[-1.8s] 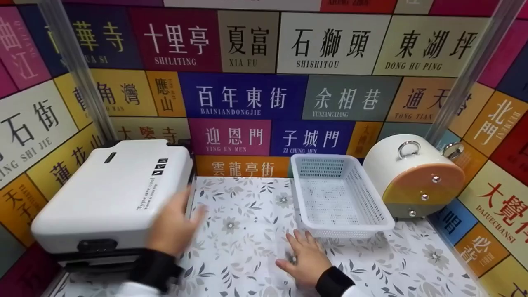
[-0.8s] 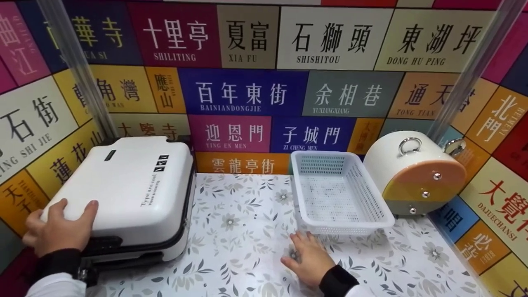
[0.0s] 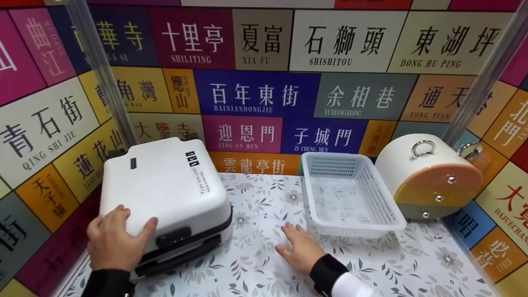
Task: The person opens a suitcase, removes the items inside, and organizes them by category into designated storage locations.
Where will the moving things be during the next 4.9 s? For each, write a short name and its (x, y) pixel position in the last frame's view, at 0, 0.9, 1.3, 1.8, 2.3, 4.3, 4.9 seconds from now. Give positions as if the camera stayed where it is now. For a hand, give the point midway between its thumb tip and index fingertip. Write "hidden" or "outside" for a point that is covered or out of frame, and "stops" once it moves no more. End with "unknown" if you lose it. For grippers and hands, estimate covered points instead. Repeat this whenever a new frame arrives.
small white wheeled suitcase: (163, 202) (173, 206) (172, 205) (173, 205) (174, 205) (203, 194) (206, 194)
left hand: (149, 212) (174, 227) (174, 226) (174, 227) (176, 227) (240, 211) (240, 219)
right hand: (284, 233) (257, 196) (249, 198) (254, 200) (261, 206) (268, 222) (272, 219)

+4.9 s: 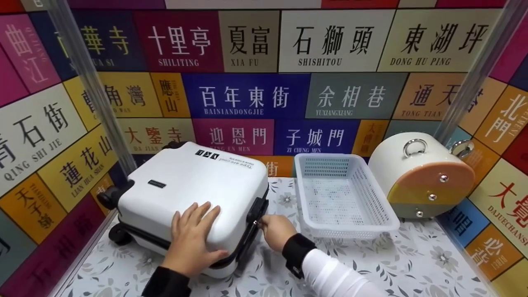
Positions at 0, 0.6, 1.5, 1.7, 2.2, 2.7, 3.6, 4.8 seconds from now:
small white wheeled suitcase: (194, 200) (194, 201) (197, 201) (197, 201) (199, 201) (200, 201) (202, 201) (205, 201)
left hand: (229, 225) (230, 226) (222, 217) (193, 210) (187, 209) (190, 209) (156, 205) (163, 216)
right hand: (264, 223) (264, 223) (265, 223) (267, 223) (268, 222) (268, 225) (274, 225) (280, 227)

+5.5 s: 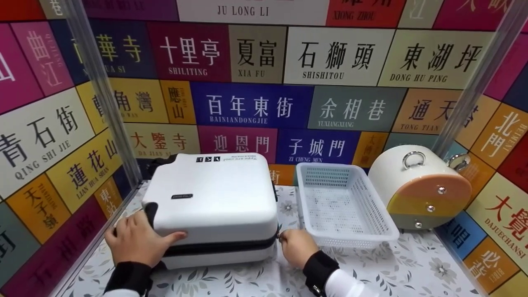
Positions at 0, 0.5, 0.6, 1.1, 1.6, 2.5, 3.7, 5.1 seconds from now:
left hand: (172, 223) (176, 226) (177, 226) (182, 232) (189, 237) (205, 233) unknown
right hand: (285, 236) (287, 239) (287, 239) (286, 238) (263, 244) (266, 242) (274, 236) (274, 245)

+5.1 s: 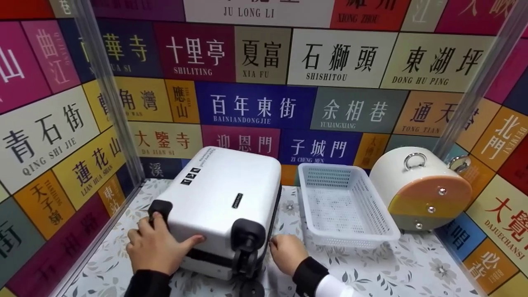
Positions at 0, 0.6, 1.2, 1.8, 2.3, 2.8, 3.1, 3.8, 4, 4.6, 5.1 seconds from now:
left hand: (185, 219) (190, 224) (191, 226) (192, 228) (194, 236) (197, 236) (214, 243) (230, 249) (232, 248) (220, 219) (219, 220)
right hand: (277, 244) (282, 249) (285, 253) (274, 262) (281, 256) (274, 253) (282, 240) (285, 237) (283, 239) (282, 236) (271, 245)

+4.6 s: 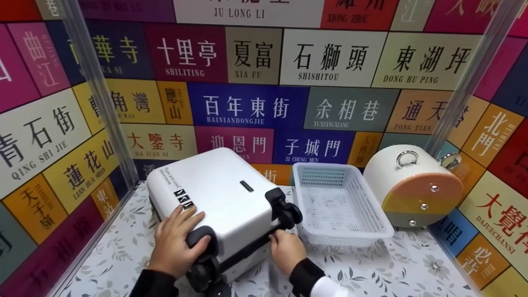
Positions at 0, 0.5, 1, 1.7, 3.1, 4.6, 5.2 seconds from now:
small white wheeled suitcase: (214, 206) (209, 207) (200, 211) (200, 210) (200, 212) stops
left hand: (213, 220) (212, 221) (222, 233) (225, 241) (233, 225) (211, 222) (222, 219)
right hand: (276, 235) (265, 245) (267, 234) (267, 240) unknown

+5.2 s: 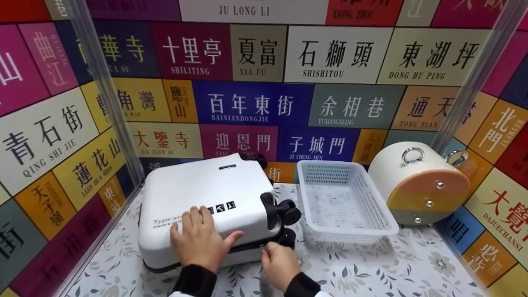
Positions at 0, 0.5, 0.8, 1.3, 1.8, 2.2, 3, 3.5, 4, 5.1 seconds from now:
small white wheeled suitcase: (208, 211) (208, 210) (209, 210) (208, 210) (209, 209) (208, 209) (204, 211) (211, 208) (221, 204) (235, 207)
left hand: (228, 216) (230, 214) (266, 213) (283, 203) (283, 204) (276, 214) (267, 242) (255, 249) (231, 249) (205, 250)
right hand: (269, 250) (268, 249) (290, 236) (298, 232) (301, 232) (303, 231) (304, 230) (304, 230) (303, 229) (303, 234)

